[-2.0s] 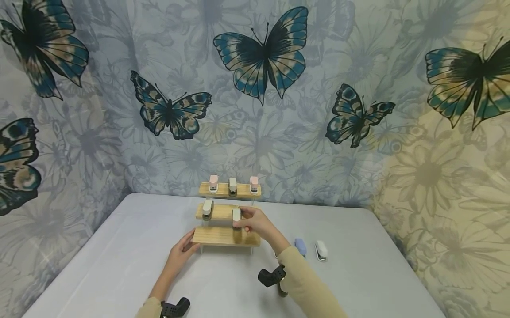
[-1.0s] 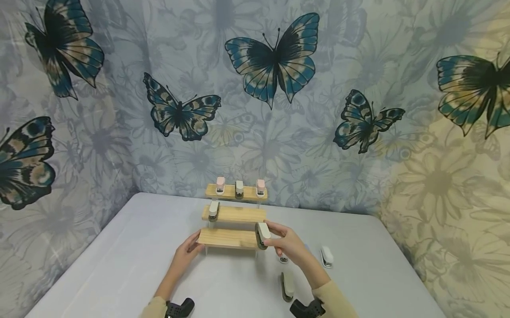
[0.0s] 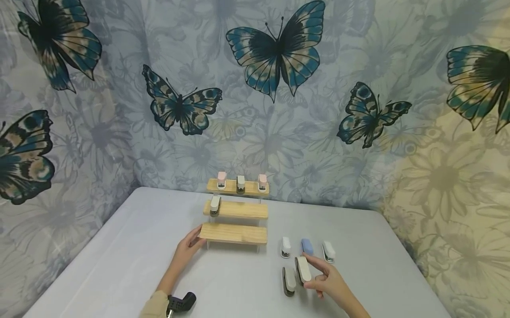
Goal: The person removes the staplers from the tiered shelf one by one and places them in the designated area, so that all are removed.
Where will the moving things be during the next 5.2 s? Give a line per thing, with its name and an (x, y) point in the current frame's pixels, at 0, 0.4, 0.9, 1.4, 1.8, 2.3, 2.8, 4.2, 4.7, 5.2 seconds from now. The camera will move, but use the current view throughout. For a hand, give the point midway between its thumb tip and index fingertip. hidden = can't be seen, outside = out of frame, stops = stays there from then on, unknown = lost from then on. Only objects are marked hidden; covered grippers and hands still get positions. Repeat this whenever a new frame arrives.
cream stapler: (303, 269) (311, 277) (314, 282) stops
right hand: (313, 269) (321, 276) (323, 281) (323, 281) (326, 282) (319, 248) (272, 225) (228, 203) (224, 201) (224, 203)

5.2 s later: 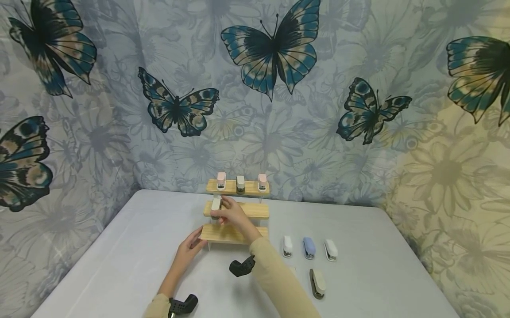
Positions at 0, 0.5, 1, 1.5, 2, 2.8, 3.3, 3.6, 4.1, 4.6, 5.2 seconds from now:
cream stapler: (216, 206) (217, 207) (223, 212) (240, 211) (257, 214) (304, 239) (332, 266) (339, 278) (342, 284) stops
right hand: (223, 203) (224, 207) (229, 211) (246, 210) (263, 213) (313, 236) (342, 261) (349, 272) (352, 279) (352, 284) (352, 286)

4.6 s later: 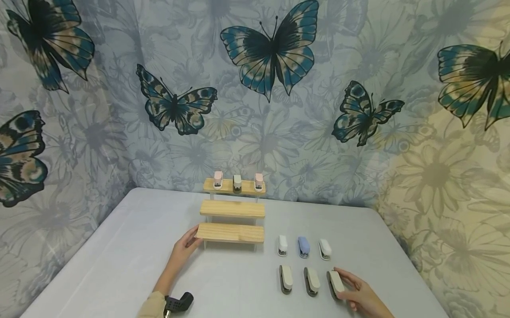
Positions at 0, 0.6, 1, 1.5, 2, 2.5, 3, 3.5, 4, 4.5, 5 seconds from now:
right hand: (345, 282) (346, 283) (346, 282) (347, 262) (327, 228) (300, 206) (283, 190) unknown

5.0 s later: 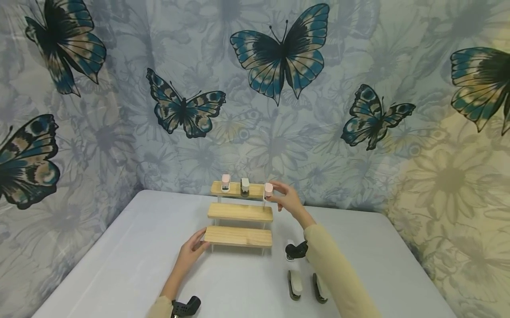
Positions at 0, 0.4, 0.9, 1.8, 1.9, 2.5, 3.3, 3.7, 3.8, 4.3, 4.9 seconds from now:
pink stapler: (269, 190) (272, 197) (280, 207) (301, 245) (302, 265) (304, 314) outside stops
right hand: (276, 190) (279, 196) (287, 208) (310, 248) (311, 266) (314, 314) outside outside outside outside (291, 244)

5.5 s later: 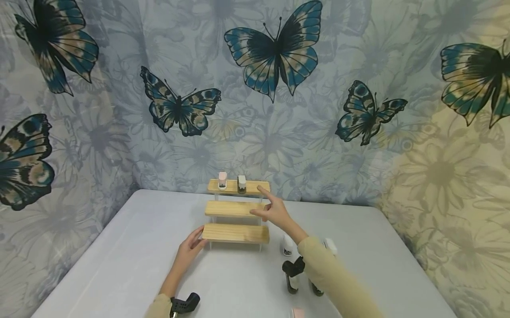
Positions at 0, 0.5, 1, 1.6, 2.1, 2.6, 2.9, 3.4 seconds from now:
cream stapler: (241, 182) (241, 182) (241, 182) (242, 182) (244, 184) (248, 189) (251, 195) (258, 211)
right hand: (262, 199) (255, 182) (251, 178) (249, 181) (250, 185) (255, 189) (257, 195) (265, 210)

